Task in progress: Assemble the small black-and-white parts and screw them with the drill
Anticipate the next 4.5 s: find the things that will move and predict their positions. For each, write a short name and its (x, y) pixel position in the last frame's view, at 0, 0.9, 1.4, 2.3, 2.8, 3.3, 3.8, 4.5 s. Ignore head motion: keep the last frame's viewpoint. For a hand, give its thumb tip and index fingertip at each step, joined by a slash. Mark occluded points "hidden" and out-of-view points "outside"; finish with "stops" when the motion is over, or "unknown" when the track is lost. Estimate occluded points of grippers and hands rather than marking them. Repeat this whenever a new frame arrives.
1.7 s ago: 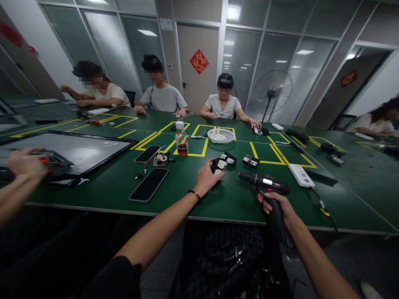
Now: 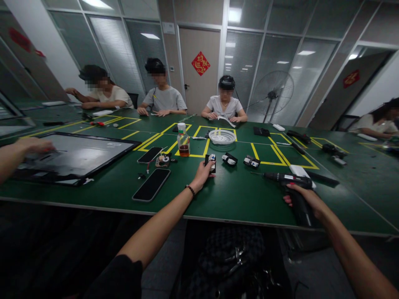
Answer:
small black-and-white part: (211, 164) (219, 168) (220, 169) (220, 171) (220, 170) (219, 171) (219, 173) (218, 168)
left hand: (214, 161)/(211, 162) (222, 167)/(222, 165) (225, 170)/(223, 166) (226, 171)/(224, 167) (227, 174)/(223, 168) (227, 174)/(224, 168) (222, 166)/(225, 169) (222, 169)/(219, 163)
right hand: (289, 186)/(287, 191) (227, 170)/(221, 163) (230, 170)/(222, 166) (230, 172)/(223, 167) (230, 173)/(222, 167) (229, 173)/(221, 167) (228, 173)/(221, 168) (225, 172)/(225, 171)

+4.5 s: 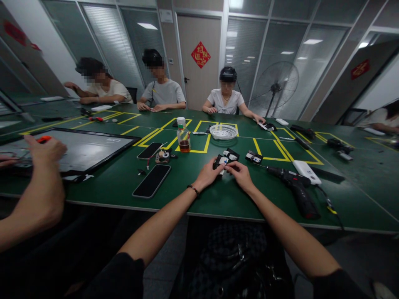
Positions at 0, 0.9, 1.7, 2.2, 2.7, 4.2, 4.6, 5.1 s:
small black-and-white part: (221, 164) (222, 163) (223, 166) (224, 165) (224, 167) (207, 152) stops
left hand: (225, 165)/(221, 158) (226, 168)/(222, 158) (225, 167)/(223, 159) (224, 164)/(226, 162) (226, 167)/(226, 162) (204, 151)/(198, 144) (206, 151)/(201, 142) (221, 154)/(220, 144)
right hand: (228, 168)/(227, 168) (230, 169)/(230, 166) (231, 168)/(231, 166) (231, 167)/(231, 164) (230, 169)/(230, 167) (256, 148)/(257, 145) (255, 160)/(254, 152) (259, 158)/(254, 150)

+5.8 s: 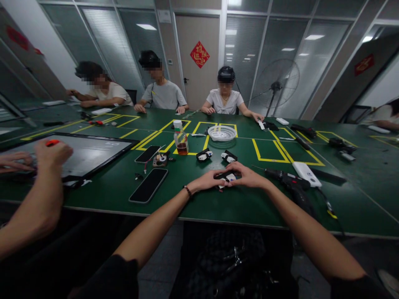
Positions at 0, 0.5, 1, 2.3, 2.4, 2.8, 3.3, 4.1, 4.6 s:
black cordless drill: (294, 186) (284, 179) (297, 186) (272, 189) stops
small black-and-white part: (227, 178) (223, 175) (221, 168) (215, 167) stops
left hand: (228, 185)/(232, 174) (225, 178)/(225, 172) (221, 171)/(223, 170) (221, 170)/(215, 163) (221, 171)/(215, 163) (222, 175)/(218, 167) stops
right hand: (232, 187)/(226, 173) (277, 183)/(284, 173) (299, 197)/(304, 197) (271, 199)/(265, 200) (268, 203)/(261, 206) stops

